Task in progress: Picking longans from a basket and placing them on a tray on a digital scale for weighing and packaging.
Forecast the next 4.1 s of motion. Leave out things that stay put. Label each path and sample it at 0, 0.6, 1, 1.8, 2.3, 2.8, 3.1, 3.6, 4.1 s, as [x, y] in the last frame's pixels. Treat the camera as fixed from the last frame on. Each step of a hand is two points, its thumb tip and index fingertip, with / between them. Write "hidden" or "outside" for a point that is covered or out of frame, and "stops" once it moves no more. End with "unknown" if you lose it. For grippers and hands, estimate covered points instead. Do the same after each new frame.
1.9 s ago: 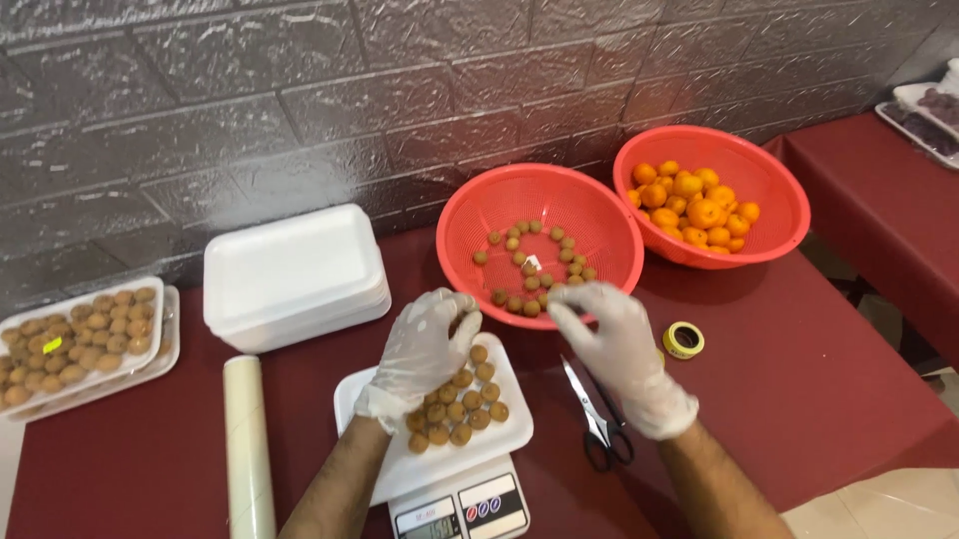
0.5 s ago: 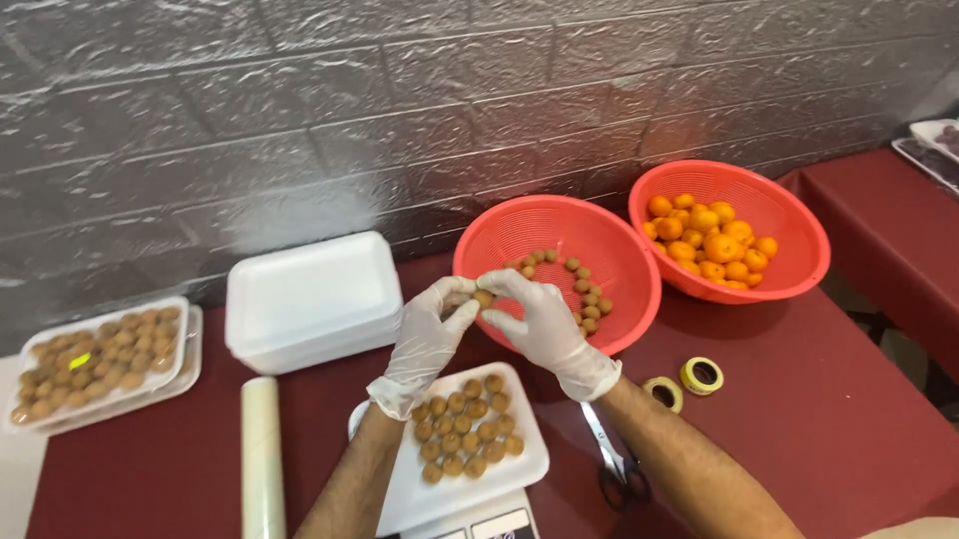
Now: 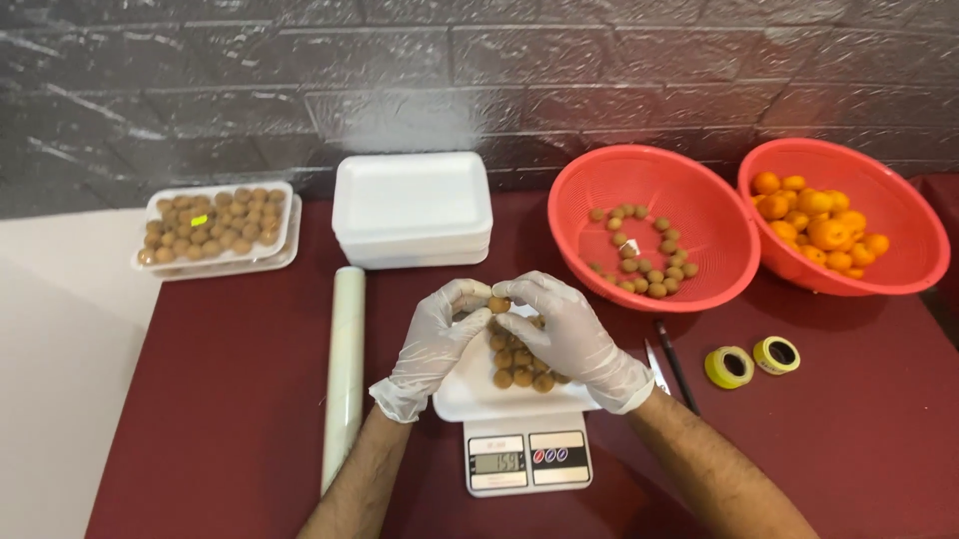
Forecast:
brown longan: [499, 304] [478, 326] stops
left hand: [497, 311]/[500, 290] [466, 338]/[466, 333] [467, 340]/[464, 337] [464, 342]/[465, 333] [476, 350]/[475, 332] [477, 337]/[469, 328] [482, 336]/[469, 328] [483, 337]/[467, 330] [492, 279]/[487, 274]
right hand: [498, 318]/[498, 296] [478, 341]/[484, 324] [477, 342]/[481, 324] [486, 329]/[490, 318] [507, 315]/[509, 308] [506, 309]/[507, 302] [506, 316]/[505, 310] [509, 312]/[507, 307] [623, 236]/[618, 225]

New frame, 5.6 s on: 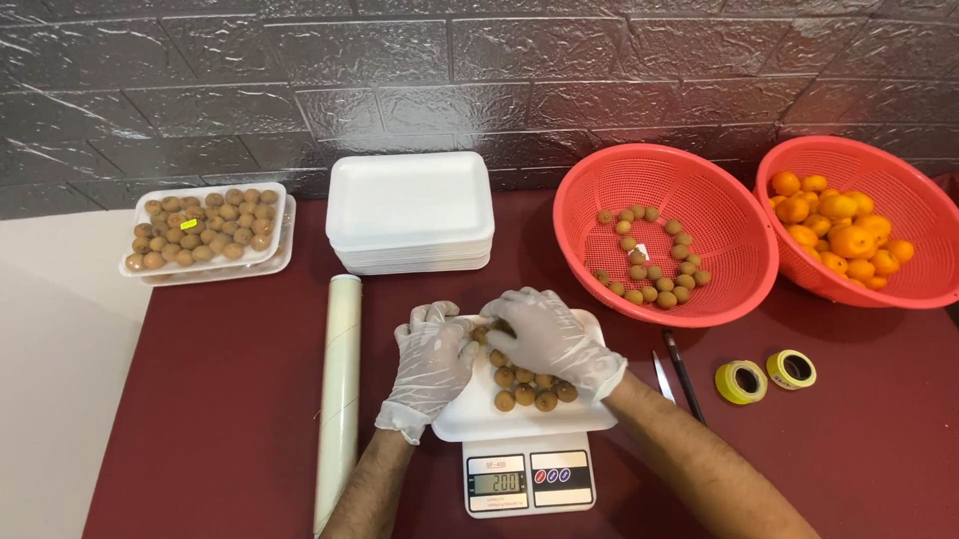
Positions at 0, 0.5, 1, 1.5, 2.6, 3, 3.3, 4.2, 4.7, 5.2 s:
brown longan: hidden hidden hidden hidden hidden hidden hidden hidden [638, 230] [539, 317]
left hand: [474, 353]/[479, 332] [478, 352]/[476, 333] [481, 353]/[475, 333] [480, 355]/[474, 335] [480, 356]/[472, 333] [482, 358]/[472, 334] [494, 324]/[481, 300] [621, 233]/[617, 239] [638, 235]/[641, 216] [549, 327]/[547, 309]
right hand: [490, 338]/[495, 325] [503, 340]/[502, 325] [497, 343]/[494, 326] [496, 339]/[494, 331] [500, 324]/[499, 325] [500, 323]/[501, 323] [523, 291]/[518, 284] [634, 242]/[629, 235] [635, 248]/[645, 215] [539, 337]/[538, 309]

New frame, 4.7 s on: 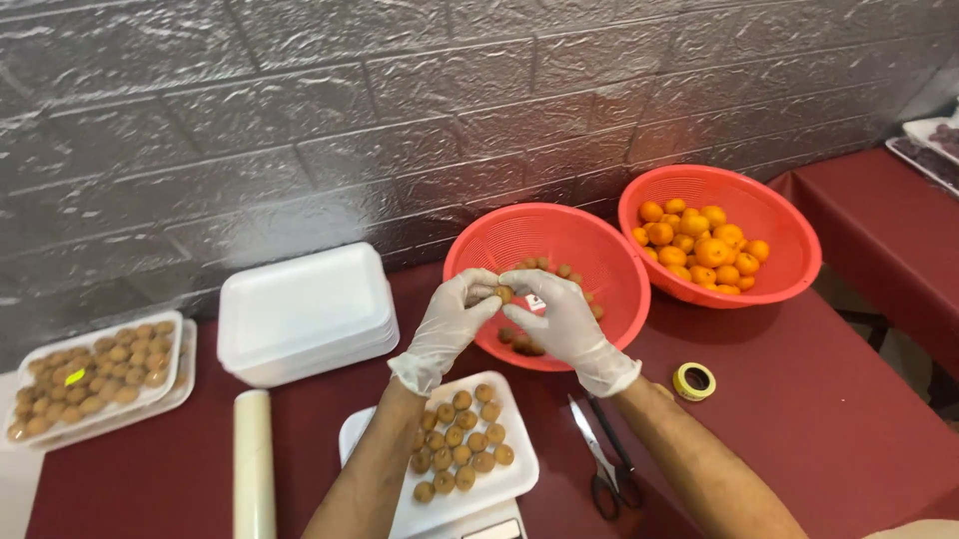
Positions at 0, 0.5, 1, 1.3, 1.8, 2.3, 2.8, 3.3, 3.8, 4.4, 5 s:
brown longan: [503, 293] [412, 405] [424, 400] [442, 385] [462, 360] [413, 417] [396, 448] stops
left hand: [503, 299]/[505, 279] [420, 414]/[419, 395] [422, 397]/[430, 397] [432, 371]/[452, 370] [453, 360]/[468, 342] [406, 412]/[413, 403] [395, 462]/[391, 443] [389, 465]/[384, 455] [388, 462]/[387, 451] [381, 460]/[383, 450] [436, 359]/[434, 356]
right hand: [502, 312]/[500, 281] [412, 427]/[405, 399] [430, 403]/[429, 399] [450, 384]/[447, 383] [529, 311]/[533, 289] [409, 434]/[409, 409] [398, 466]/[403, 443] [400, 467]/[399, 446] [399, 469]/[400, 442] [423, 430]/[431, 415] [531, 308]/[524, 298]

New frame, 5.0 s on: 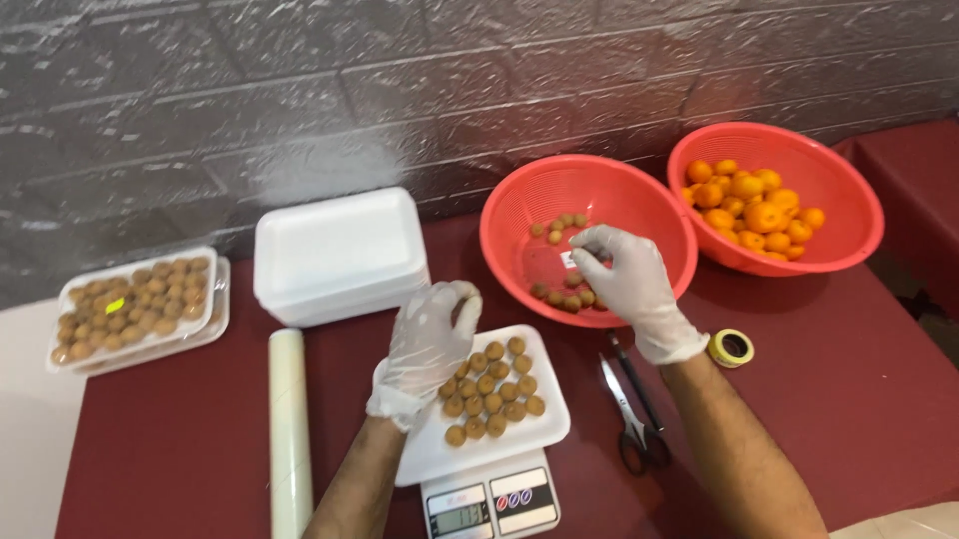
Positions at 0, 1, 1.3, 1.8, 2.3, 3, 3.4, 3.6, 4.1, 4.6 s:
brown longan: hidden hidden hidden [565, 250] [509, 320] [434, 413] [437, 414] [437, 416] [439, 424] [439, 424]
left hand: [480, 302]/[478, 300] [537, 286]/[543, 288] [539, 277]/[547, 277] [559, 269]/[566, 243] [509, 336]/[511, 309] [420, 424]/[428, 403] [425, 426]/[429, 409] [421, 427]/[424, 408] [483, 323]/[482, 312] [542, 277]/[542, 279]
right hand: [579, 258]/[572, 247] [580, 292]/[569, 287] [575, 297]/[565, 287] [569, 266]/[572, 245] [514, 334]/[510, 310] [438, 420]/[443, 406] [444, 421]/[450, 411] [441, 428]/[443, 409] [584, 293]/[585, 281] [563, 312]/[552, 288]

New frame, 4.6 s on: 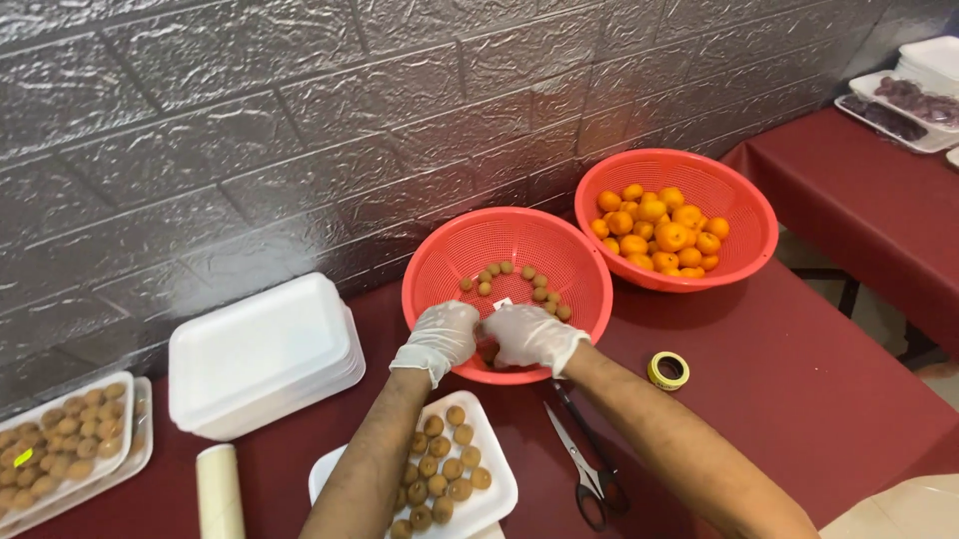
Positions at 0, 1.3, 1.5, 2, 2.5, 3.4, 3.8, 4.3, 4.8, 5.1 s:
brown longan: hidden [488, 288] [490, 288] [495, 281] [486, 277] [417, 407] [371, 497] stops
left hand: [471, 335]/[473, 336] [495, 291]/[496, 277] [492, 291]/[496, 272] [493, 275]/[490, 270] [486, 291]/[487, 263] [419, 420]/[417, 392] [364, 508]/[365, 487] [367, 510]/[368, 500] [374, 513]/[368, 498] [377, 509]/[370, 494]
right hand: [495, 368]/[483, 345] [490, 303]/[493, 284] [491, 302]/[494, 280] [491, 296]/[493, 276] [487, 293]/[488, 271] [420, 426]/[413, 396] [377, 512]/[375, 485] [377, 517]/[371, 494] [367, 525]/[362, 501] [382, 507]/[377, 486]

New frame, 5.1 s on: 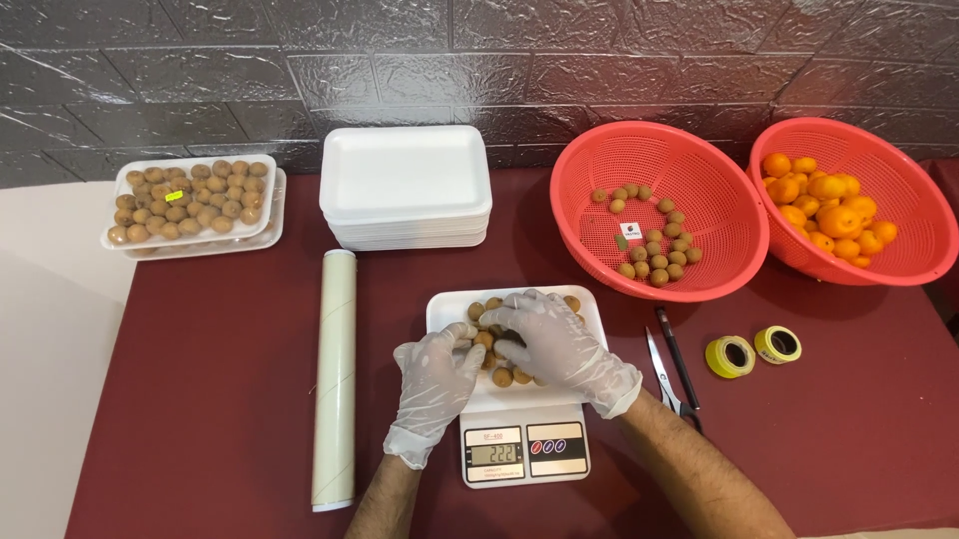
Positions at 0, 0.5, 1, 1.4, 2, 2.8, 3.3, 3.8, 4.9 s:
left hand: [484, 352]/[478, 337] [474, 357]/[471, 343] [472, 357]/[469, 344] [468, 353]/[469, 345] [469, 367]/[467, 359] [484, 372]/[474, 362] [488, 368]/[475, 357] [521, 302]/[514, 281] [642, 227]/[640, 227]
right hand: [497, 349]/[495, 331] [491, 332]/[485, 326] [489, 333]/[480, 323] [488, 331]/[481, 316] [484, 305]/[480, 314] [517, 311]/[506, 307] [521, 316]/[511, 311] [534, 312]/[541, 308] [678, 236]/[672, 230]

